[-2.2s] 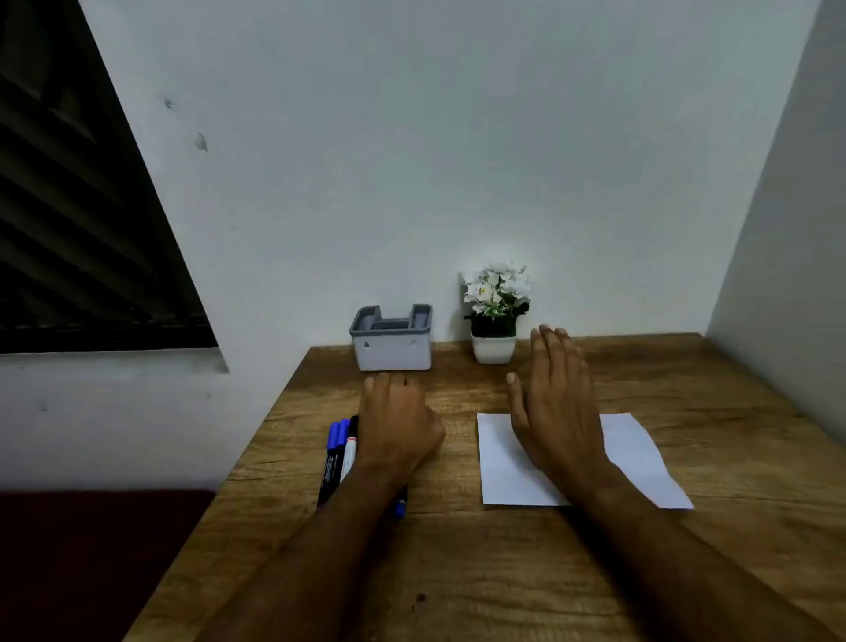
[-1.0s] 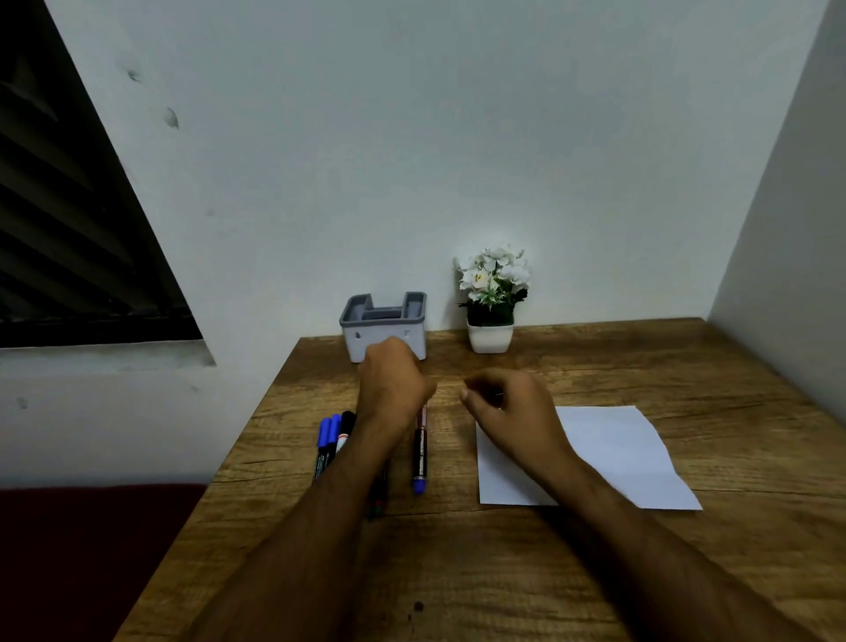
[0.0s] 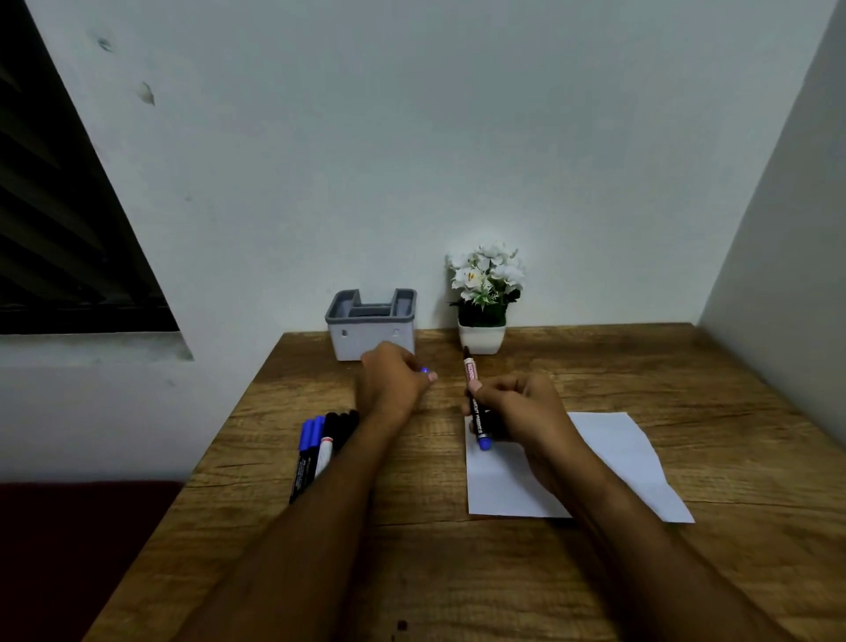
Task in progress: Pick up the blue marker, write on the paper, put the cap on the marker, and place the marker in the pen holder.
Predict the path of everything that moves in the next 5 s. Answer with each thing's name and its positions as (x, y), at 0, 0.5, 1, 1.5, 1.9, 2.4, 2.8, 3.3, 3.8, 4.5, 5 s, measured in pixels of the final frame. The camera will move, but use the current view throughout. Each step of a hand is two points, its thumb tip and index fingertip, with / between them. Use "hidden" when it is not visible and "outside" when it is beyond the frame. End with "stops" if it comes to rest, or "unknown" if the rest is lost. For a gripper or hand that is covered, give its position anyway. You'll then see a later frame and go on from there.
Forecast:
blue marker with black barrel: (476, 401) (526, 393) (562, 412) (585, 392) (570, 440) (545, 449) (535, 438) (534, 439) (537, 436) stops
blue marker cap: (426, 372) (424, 382) (423, 393) stops
left hand: (435, 373)/(419, 367) (475, 412)/(484, 390) (475, 444)/(489, 409) (504, 476)/(525, 423) (485, 447)/(516, 417) stops
right hand: (471, 382)/(462, 399) (529, 383)/(516, 360) (531, 401)/(530, 398) (560, 387)/(541, 383) (534, 440)/(522, 438) (509, 455)/(498, 450) (501, 458)/(493, 457) (500, 457)/(487, 452) (504, 455)/(493, 453) (508, 449)/(499, 449) (507, 447)/(498, 448)

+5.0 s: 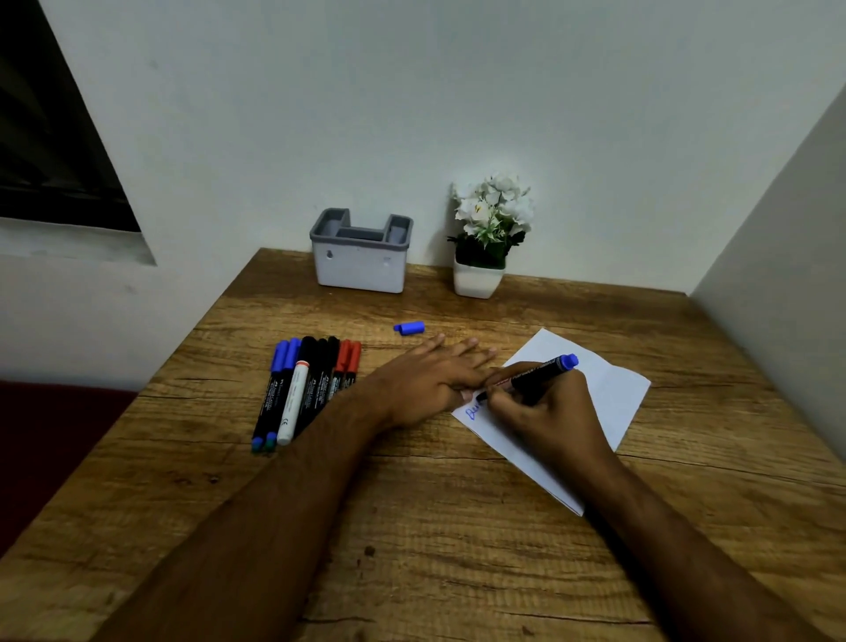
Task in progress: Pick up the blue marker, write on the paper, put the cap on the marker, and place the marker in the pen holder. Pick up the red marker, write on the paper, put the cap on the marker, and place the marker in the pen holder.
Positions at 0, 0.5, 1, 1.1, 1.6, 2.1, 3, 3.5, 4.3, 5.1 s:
blue marker with black barrel: (529, 379) (557, 362) (560, 341) (558, 331) (527, 334) (508, 341) (478, 300) (400, 188) (402, 225) (402, 225)
blue marker cap: (410, 328) (410, 328) (422, 325) (425, 324) (438, 321) (461, 329) (426, 281) (400, 144) (404, 206) (404, 206)
red marker with black barrel: (350, 375) (350, 375) (350, 375) (350, 375) (350, 375) (350, 375) (350, 375) (350, 375) (350, 375) (339, 406)
left hand: (471, 386)/(502, 364) (471, 388)/(498, 355) (428, 321)/(434, 315) (418, 321)/(421, 322) (446, 302)/(440, 305) (468, 317)/(460, 322) (451, 292)/(448, 284) (412, 167)/(394, 147) (397, 212)/(381, 201) (369, 344)/(365, 316)
right hand: (494, 391)/(485, 391) (519, 370)/(510, 374) (519, 341)/(519, 338) (520, 331)/(518, 325) (503, 323)/(500, 317) (486, 331)/(492, 329) (459, 278)/(454, 285) (417, 344)/(419, 344) (412, 339)/(412, 336) (412, 356)/(413, 349)

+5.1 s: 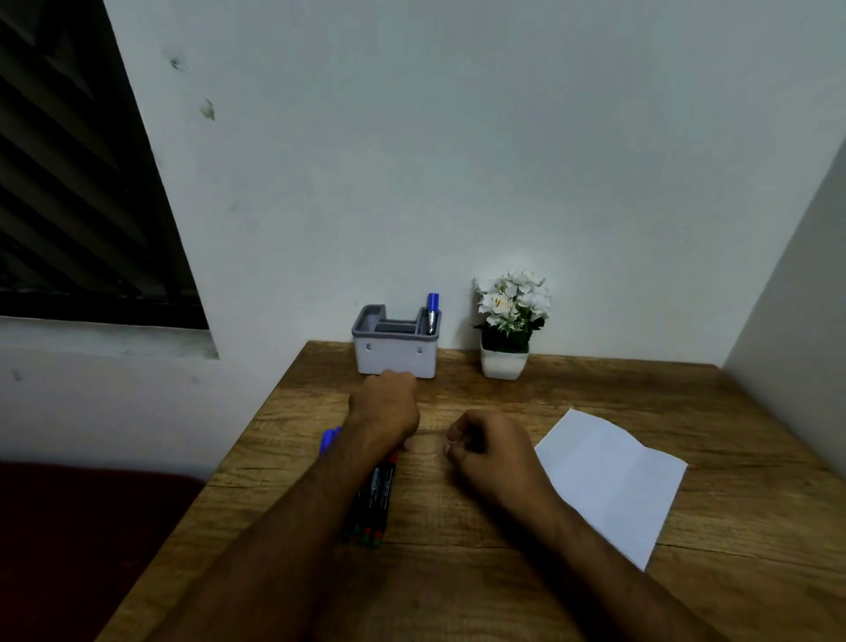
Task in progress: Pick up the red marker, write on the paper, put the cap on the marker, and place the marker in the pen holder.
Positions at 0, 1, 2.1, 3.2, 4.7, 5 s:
red marker with black barrel: (383, 496) (511, 432) (612, 417) (572, 458) (577, 451) (576, 450)
red marker cap: (394, 454) (482, 393) hidden (461, 424) stops
left hand: (406, 431)/(402, 403) (476, 383)/(487, 371) (512, 452)/(539, 432) (511, 478)/(531, 432) stops
right hand: (446, 442)/(446, 435) (496, 404)/(483, 427) (574, 410)/(562, 407) (534, 477)/(527, 472) (541, 464)/(534, 465) (538, 463)/(532, 463)

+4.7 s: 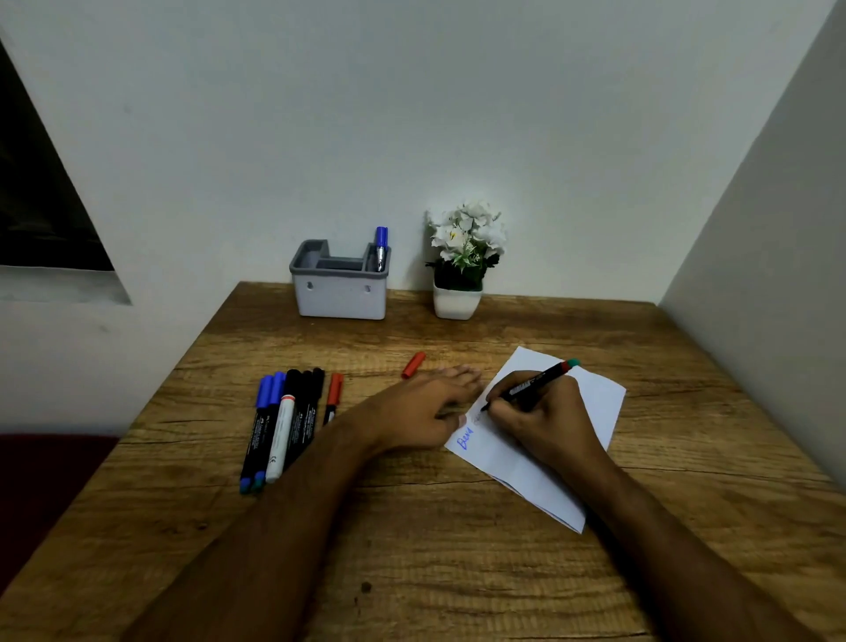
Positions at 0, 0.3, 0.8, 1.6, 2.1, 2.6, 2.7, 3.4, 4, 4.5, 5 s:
red marker with black barrel: (531, 384) (531, 383) (543, 377) (562, 366) (536, 362) (514, 364) (505, 364) (436, 300) (371, 215) (372, 248) (372, 248)
red marker cap: (414, 364) (414, 364) (414, 364) (428, 351) (437, 342) (442, 341) (449, 344) (395, 282) (365, 178) (371, 232) (371, 232)
left hand: (460, 415)/(485, 371) (462, 414)/(486, 370) (461, 414)/(487, 373) (430, 347)/(433, 339) (438, 331)/(436, 332) (436, 340)/(441, 335) (442, 342)/(447, 337) (410, 302)/(391, 269) (370, 201)/(359, 175) (364, 228)/(360, 212) (366, 357)/(350, 334)
right hand: (495, 400)/(487, 401) (491, 399)/(485, 399) (505, 388)/(496, 392) (529, 356)/(516, 355) (513, 351)/(502, 345) (496, 350)/(480, 340) (490, 352)/(479, 344) (426, 305)/(429, 291) (406, 335)/(401, 337) (407, 334)/(399, 336) (409, 349)/(400, 342)

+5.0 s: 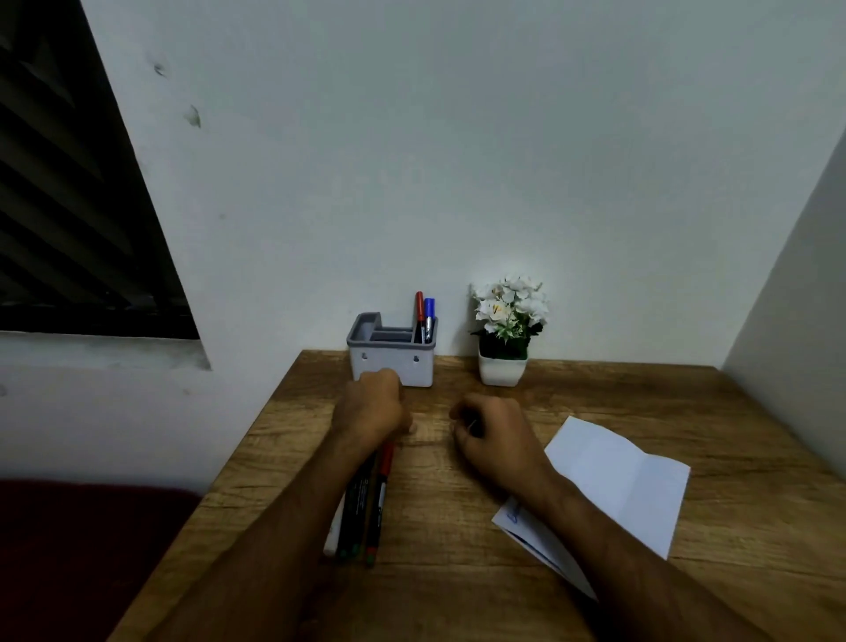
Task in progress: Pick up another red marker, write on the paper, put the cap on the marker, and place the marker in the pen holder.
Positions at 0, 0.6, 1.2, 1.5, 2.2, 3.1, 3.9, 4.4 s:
red marker with black barrel: (378, 503) (440, 502) (527, 443) (553, 466) (586, 475) (613, 484) (587, 467) (587, 465)
red marker cap: (386, 459) (440, 446) (492, 394) (461, 372) hidden (464, 439) stops
left hand: (415, 427)/(400, 403) (437, 419)/(448, 406) (475, 381)/(498, 382) (453, 365)/(461, 358) (491, 426)/(471, 423) (513, 493)/(528, 446) stops
right hand: (456, 421)/(447, 413) (455, 434)/(457, 439) (503, 412)/(494, 443) (521, 432)/(507, 451) (546, 435)/(544, 425) (561, 472)/(550, 467) (541, 475)/(536, 472) (541, 472)/(538, 474)

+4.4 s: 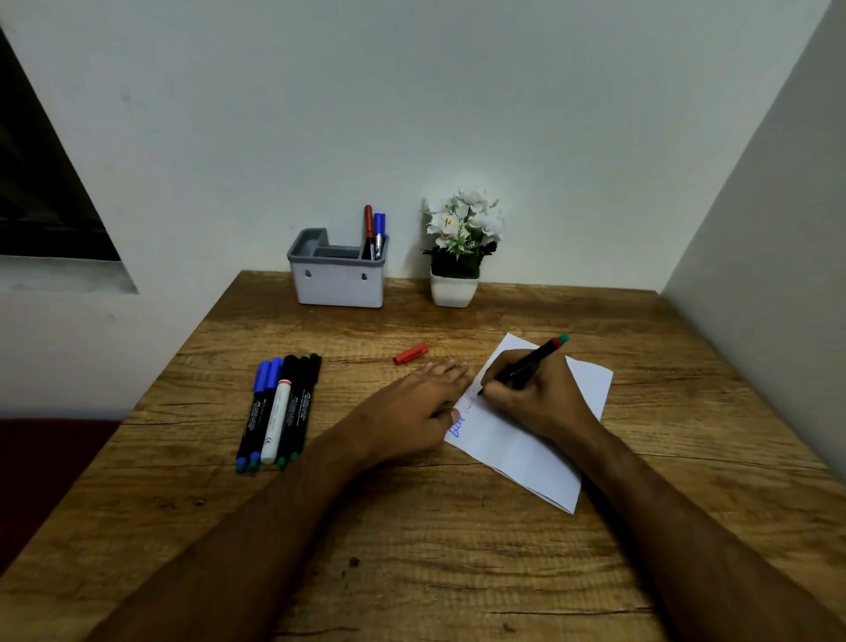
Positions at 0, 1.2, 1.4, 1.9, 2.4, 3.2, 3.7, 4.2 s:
red marker with black barrel: (525, 363) (527, 356) (530, 355) (547, 344) (537, 339) (535, 348) (507, 348) (470, 315)
red marker cap: (411, 353) (411, 353) (411, 353) (411, 353) (423, 345) (442, 332) (460, 335) (419, 299)
left hand: (456, 406)/(475, 360) (457, 405)/(475, 359) (458, 404)/(475, 358) (456, 407)/(477, 365) (435, 353)/(446, 330) (434, 323)/(435, 322) (454, 335)/(457, 332) (421, 325)/(427, 293)
right hand: (484, 382)/(482, 384) (491, 371)/(485, 371) (493, 370)/(488, 373) (510, 354)/(501, 357) (497, 348)/(497, 342) (503, 340)/(497, 332) (476, 341)/(490, 341) (435, 304)/(446, 310)

